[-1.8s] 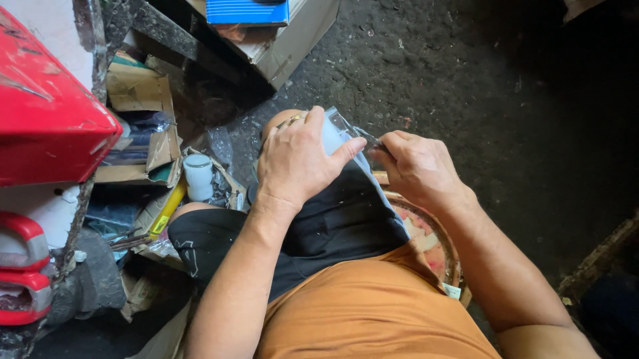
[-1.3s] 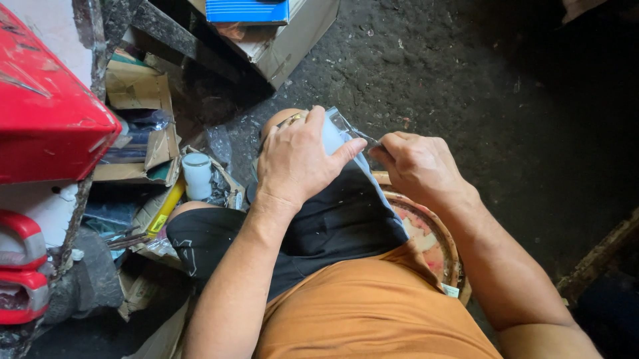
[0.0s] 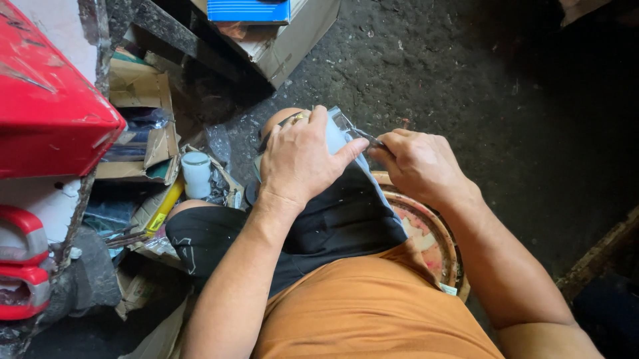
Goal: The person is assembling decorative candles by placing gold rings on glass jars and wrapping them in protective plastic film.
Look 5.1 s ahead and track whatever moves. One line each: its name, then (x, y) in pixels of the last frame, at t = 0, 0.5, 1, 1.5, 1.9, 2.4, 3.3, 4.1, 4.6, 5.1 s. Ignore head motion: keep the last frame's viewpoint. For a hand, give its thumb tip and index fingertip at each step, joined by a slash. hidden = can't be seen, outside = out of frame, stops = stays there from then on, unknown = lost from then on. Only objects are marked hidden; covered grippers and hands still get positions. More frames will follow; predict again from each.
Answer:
glass jar with white candle: (334, 135) (332, 131) (328, 130) (322, 130) (312, 124) (307, 130) outside outside outside outside
small dark metal pliers: (371, 141) (371, 142) (377, 132) (373, 131) (383, 122) (386, 133) outside hidden hidden hidden
left hand: (364, 144)/(322, 122) (363, 142)/(321, 127) (362, 141)/(319, 128) (355, 154)/(313, 104) (348, 137)/(314, 99) (331, 160)/(298, 98) outside outside outside outside
right hand: (376, 152)/(383, 154) (369, 154)/(372, 147) (375, 147)/(376, 149) (374, 142)/(376, 134) (383, 138)/(386, 120) (386, 145)/(388, 137) outside outside outside outside

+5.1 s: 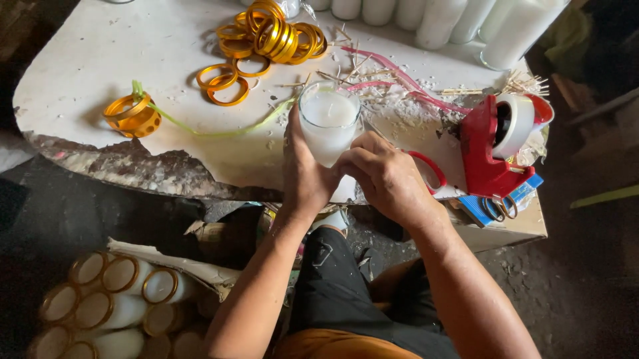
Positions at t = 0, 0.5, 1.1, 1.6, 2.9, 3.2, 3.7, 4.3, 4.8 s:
glass jar with white candle: (329, 124) (326, 139) stops
gold ring: (216, 77) (216, 77) (280, 74) (332, 104) (331, 108) stops
left hand: (351, 159)/(294, 99) (247, 105)/(231, 79) (289, 100)/(276, 85) (334, 135)/(324, 108) (336, 143)/(319, 98) (333, 144)/(316, 114) (329, 149)/(317, 112) (317, 129)/(318, 73) (344, 152)/(306, 81)
right hand: (338, 167)/(337, 169) (420, 135)/(422, 109) (400, 151)/(403, 133) (356, 133)/(352, 97) (345, 138)/(347, 120) (339, 142)/(348, 116) (350, 154)/(372, 100) (342, 165)/(362, 116) (334, 138)/(352, 91)

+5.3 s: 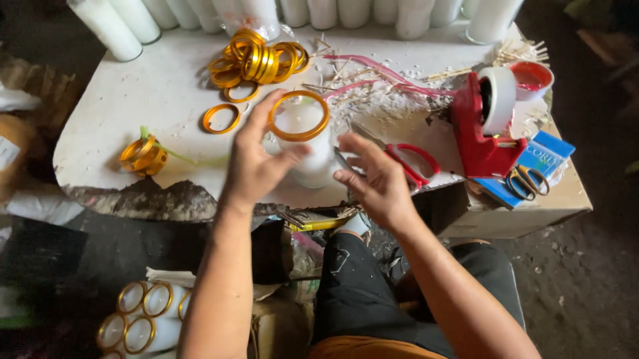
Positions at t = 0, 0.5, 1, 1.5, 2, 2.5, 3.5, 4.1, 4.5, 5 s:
glass jar with white candle: (308, 146) (308, 146) (308, 146) (308, 146) (307, 144) (313, 141) (312, 139) (341, 157) (533, 271) (556, 279)
small dark metal pliers: (344, 163) (344, 163) (344, 163) (344, 163) (344, 163) (344, 163) hidden (548, 245) (599, 325) (566, 312)
gold ring: (299, 116) (302, 112) (291, 103) (251, 148) (252, 164) (252, 164) (252, 164) (252, 164) hidden hidden
left hand: (313, 149)/(278, 90) (311, 134)/(288, 82) (298, 122)/(270, 74) (272, 150)/(235, 134) (301, 181)/(264, 123) (332, 170)/(274, 127) (333, 168)/(278, 128) (367, 186)/(313, 138) (516, 300)/(522, 248) (571, 303)/(531, 271)
right hand: (330, 175)/(344, 132) (331, 178)/(341, 142) (334, 178)/(342, 145) (336, 178)/(342, 147) (332, 177)/(338, 144) (377, 168)/(385, 144) (346, 162)/(354, 162) (539, 259)/(526, 230) (571, 330)/(568, 314) (557, 325)/(559, 318)

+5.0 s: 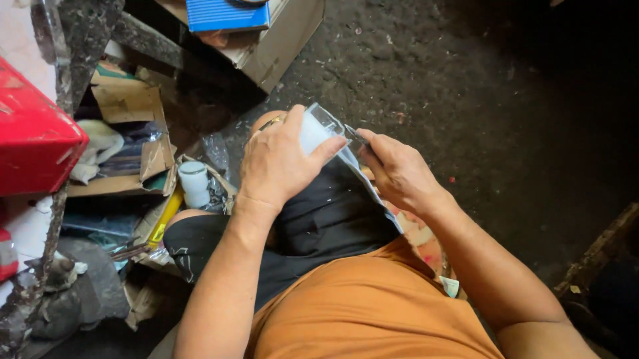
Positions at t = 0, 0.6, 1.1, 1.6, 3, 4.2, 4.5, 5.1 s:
glass jar with white candle: (316, 132) (317, 135) (318, 134) (320, 135) (321, 138) (325, 142) (326, 142) (317, 138)
left hand: (345, 142)/(304, 128) (348, 142)/(305, 134) (347, 140)/(306, 133) (348, 143)/(306, 135) (350, 144)/(308, 135) (353, 146)/(310, 125) (356, 149)/(311, 127) (346, 142)/(306, 134)
right hand: (361, 152)/(360, 141) (357, 158)/(357, 146) (356, 157)/(361, 146) (360, 156)/(364, 159) (366, 156)/(373, 163) (355, 154)/(367, 156) (366, 158)/(380, 160) (357, 155)/(362, 149)

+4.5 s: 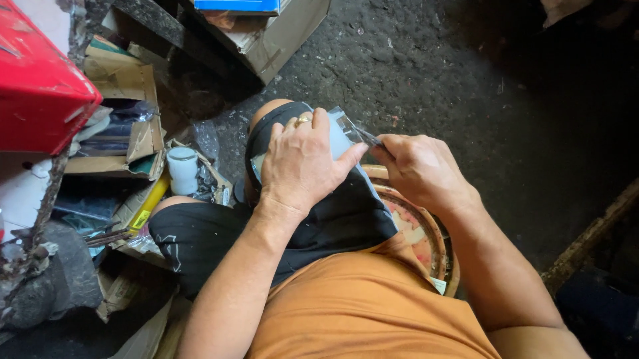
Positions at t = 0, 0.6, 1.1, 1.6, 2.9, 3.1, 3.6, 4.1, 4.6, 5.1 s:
glass jar with white candle: (338, 136) (330, 131) (330, 134) (328, 131) (325, 128) (326, 128) (330, 136) (332, 131) (336, 132) (340, 136)
small dark metal pliers: (368, 139) (364, 139) (375, 125) (369, 136) (358, 138) (359, 138) (374, 135) (361, 141) (366, 140) (375, 150)
left hand: (368, 145)/(321, 120) (359, 138)/(316, 127) (358, 163)/(313, 105) (355, 144)/(317, 112) (354, 139)/(320, 117) (356, 139)/(320, 114) (352, 159)/(324, 114) (359, 144)/(325, 121) (362, 143)/(326, 127) (365, 143)/(327, 130)
right hand: (373, 156)/(386, 159) (364, 152)/(369, 147) (375, 139)/(373, 129) (372, 152)/(370, 137) (358, 150)/(361, 141) (360, 152)/(362, 145) (369, 146)/(367, 137) (363, 154)/(367, 145) (363, 149)/(367, 145) (367, 160)/(371, 164)

